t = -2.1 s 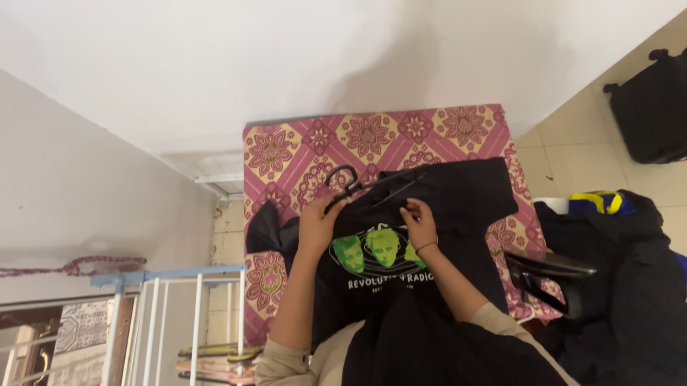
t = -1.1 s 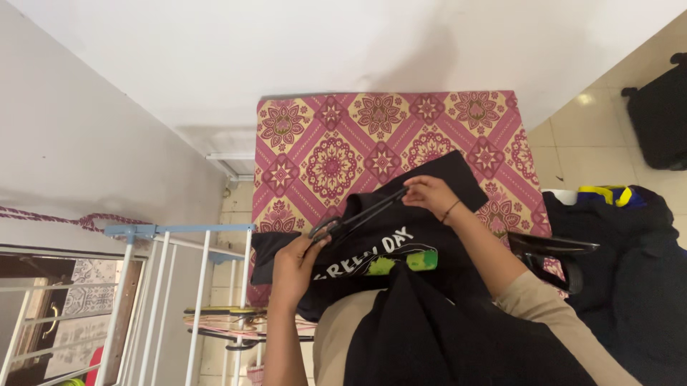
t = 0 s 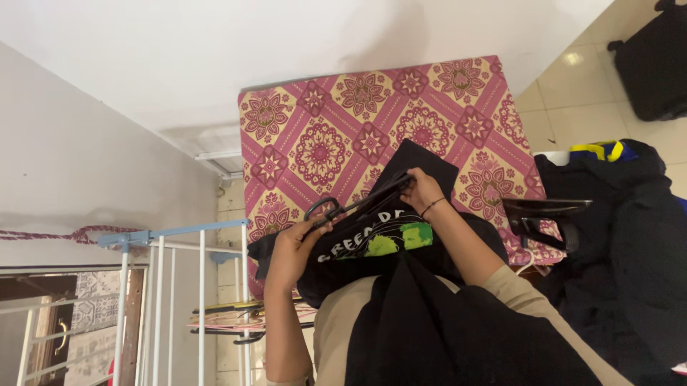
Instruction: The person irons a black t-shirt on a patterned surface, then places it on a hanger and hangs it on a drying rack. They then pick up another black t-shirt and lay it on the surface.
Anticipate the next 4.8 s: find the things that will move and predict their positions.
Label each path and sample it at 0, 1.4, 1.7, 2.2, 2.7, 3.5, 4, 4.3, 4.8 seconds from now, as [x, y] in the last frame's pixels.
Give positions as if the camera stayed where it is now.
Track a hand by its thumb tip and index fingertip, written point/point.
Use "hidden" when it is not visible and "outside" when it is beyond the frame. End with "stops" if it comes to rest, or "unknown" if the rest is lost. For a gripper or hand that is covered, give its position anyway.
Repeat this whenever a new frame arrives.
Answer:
black Green Day t-shirt: [381, 244] [379, 240] [376, 230] [379, 221] [375, 228] [377, 234] [387, 238] [396, 242] [390, 293]
black plastic hanger: [346, 211] [342, 187] [362, 164] [382, 147] [365, 147] [395, 156] [432, 155] [421, 175] [390, 222]
left hand: [322, 230]/[325, 221] [325, 200]/[331, 196] [331, 187]/[326, 172] [293, 179]/[284, 165] [299, 181]/[287, 180] [288, 235]/[280, 226] [332, 262]/[306, 251] [352, 283]/[343, 274] [354, 371]/[352, 380]
right hand: [409, 171]/[408, 177] [392, 178]/[396, 167] [395, 170]/[400, 162] [418, 153]/[425, 144] [410, 160]/[420, 153] [434, 170]/[445, 168] [463, 175]/[468, 172] [451, 196]/[454, 191] [429, 233]/[431, 227]

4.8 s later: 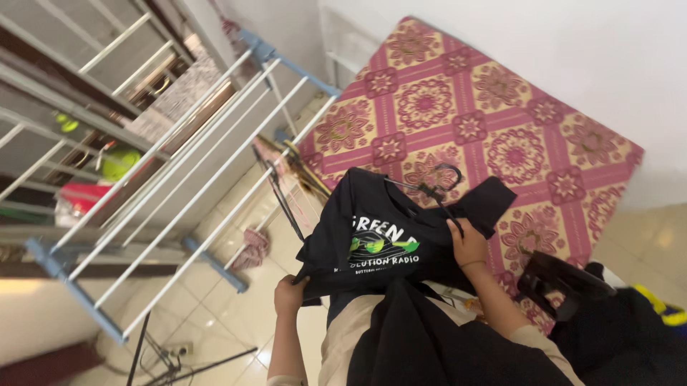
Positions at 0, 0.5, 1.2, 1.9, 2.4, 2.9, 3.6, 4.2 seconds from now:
black Green Day t-shirt: [381, 244] [344, 292] [247, 311] [204, 280] [201, 299] [202, 316] [177, 320] [170, 308]
black plastic hanger: [427, 193] [369, 260] [243, 287] [177, 295] [166, 307] [158, 324] [138, 337] [128, 330]
black plastic hanger: [286, 204] [286, 204] [286, 204] [286, 204] [286, 204] [286, 204] [286, 204] [270, 187]
left hand: [307, 277]/[299, 284] [272, 356]/[269, 367] [222, 321]/[228, 312] [200, 315]/[195, 305] [193, 319]/[188, 315] [186, 329]/[178, 332] [162, 343]/[143, 340] [149, 326]/[119, 336]
right hand: [450, 222]/[455, 223] [397, 271]/[399, 265] [272, 310]/[278, 308] [215, 331]/[213, 319] [222, 339]/[214, 329] [236, 327]/[231, 318] [267, 259]/[261, 251] [286, 220]/[294, 213]

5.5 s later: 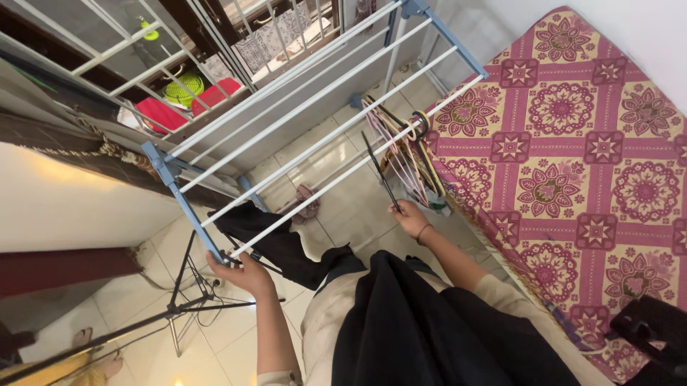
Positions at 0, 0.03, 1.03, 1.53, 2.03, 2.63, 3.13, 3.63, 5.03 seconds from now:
black Green Day t-shirt: [275, 244] [275, 245] [306, 242] [435, 298] stops
black plastic hanger: [380, 172] [382, 174] [418, 226] [595, 238] [588, 225] [598, 203] [577, 154] [601, 201] [421, 256]
black clothes iron: [655, 330] [655, 330] [655, 330] [655, 330] [655, 330] [655, 330] [655, 330] outside outside
left hand: [241, 251]/[209, 252] [241, 251]/[208, 251] [349, 251]/[307, 269] [443, 250]/[409, 223] [482, 269]/[475, 244] [542, 250]/[559, 239] [559, 219]/[560, 201] [589, 270]/[596, 247] [463, 315]/[463, 295]
right hand: [389, 209]/[390, 208] [387, 209]/[390, 209] [463, 254]/[457, 256] [599, 280]/[576, 271] [595, 253]/[591, 249] [526, 308]/[547, 300] [594, 370]/[591, 376] outside [657, 377]/[655, 376]

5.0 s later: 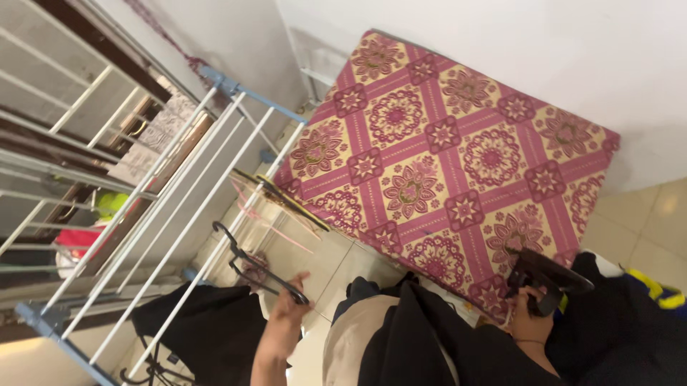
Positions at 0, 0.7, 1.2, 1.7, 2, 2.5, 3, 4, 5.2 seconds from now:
black plastic hanger: [255, 270] [246, 263] [229, 279] [220, 264] [250, 280] hidden hidden hidden hidden
black clothes iron: [545, 281] [540, 279] [552, 275] [607, 301] outside outside outside [638, 128] [664, 145]
left hand: [311, 306]/[307, 288] [293, 301]/[287, 271] [277, 284]/[270, 271] [252, 291]/[246, 293] [261, 272]/[258, 283] [307, 210]/[296, 231] [383, 216]/[338, 205] [402, 193]/[370, 172] [579, 330]/[610, 326]
right hand: [521, 284]/[522, 284] [515, 289]/[520, 287] [523, 282]/[532, 282] [574, 305]/[569, 302] outside outside [662, 136]/[657, 140] [584, 170]/[605, 161] outside

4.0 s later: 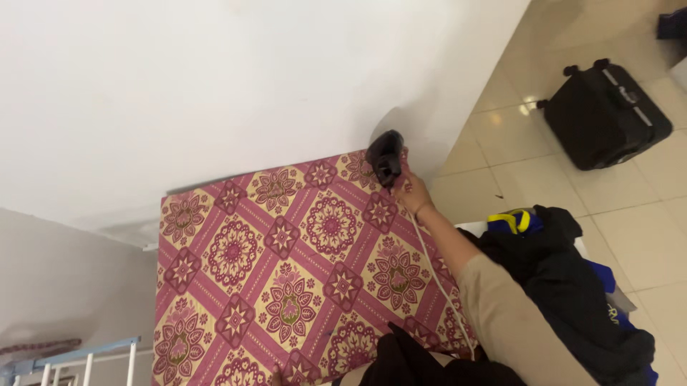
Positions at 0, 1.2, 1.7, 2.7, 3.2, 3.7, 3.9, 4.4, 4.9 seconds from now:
black ADLV t-shirt: [558, 279] [558, 279] [625, 332] outside [649, 340] [561, 327] [503, 321] [435, 336] [369, 351]
left hand: [284, 345]/[240, 358] [494, 327]/[507, 305] [528, 282]/[517, 250] [531, 287]/[541, 291] [461, 236]/[485, 227] [385, 254]/[411, 231] [342, 273]/[367, 241] [268, 316]/[281, 291] [226, 330]/[240, 308]
right hand: [394, 191]/[400, 172] outside outside [522, 369]/[585, 378] [494, 350]/[542, 339] [458, 338]/[483, 312] [461, 340]/[474, 317] [463, 353]/[469, 336] [422, 365]/[428, 362]

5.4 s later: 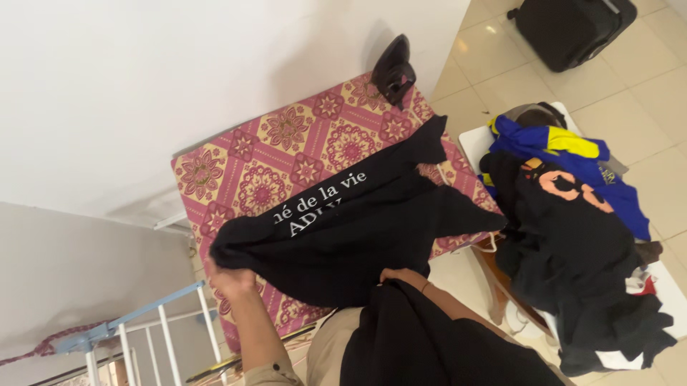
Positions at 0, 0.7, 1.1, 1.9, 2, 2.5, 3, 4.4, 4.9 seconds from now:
black ADLV t-shirt: [349, 231] [343, 232] [340, 228] [355, 227] [358, 226] [357, 227] [361, 234] [335, 230] [328, 240]
left hand: [207, 257]/[218, 238] [209, 258]/[210, 258] [171, 304]/[171, 298] [277, 262]/[220, 283] [332, 265]/[298, 243] [350, 297]/[359, 278] [337, 331]/[342, 315] [243, 236]/[233, 234] [214, 233]/[211, 229]
right hand: [386, 282]/[381, 280] [372, 295]/[373, 296] [352, 271]/[353, 266] [397, 306]/[401, 292] [402, 290]/[409, 279] [447, 235]/[453, 243] [434, 281]/[443, 289] [371, 160]/[371, 150] [397, 213]/[398, 210]

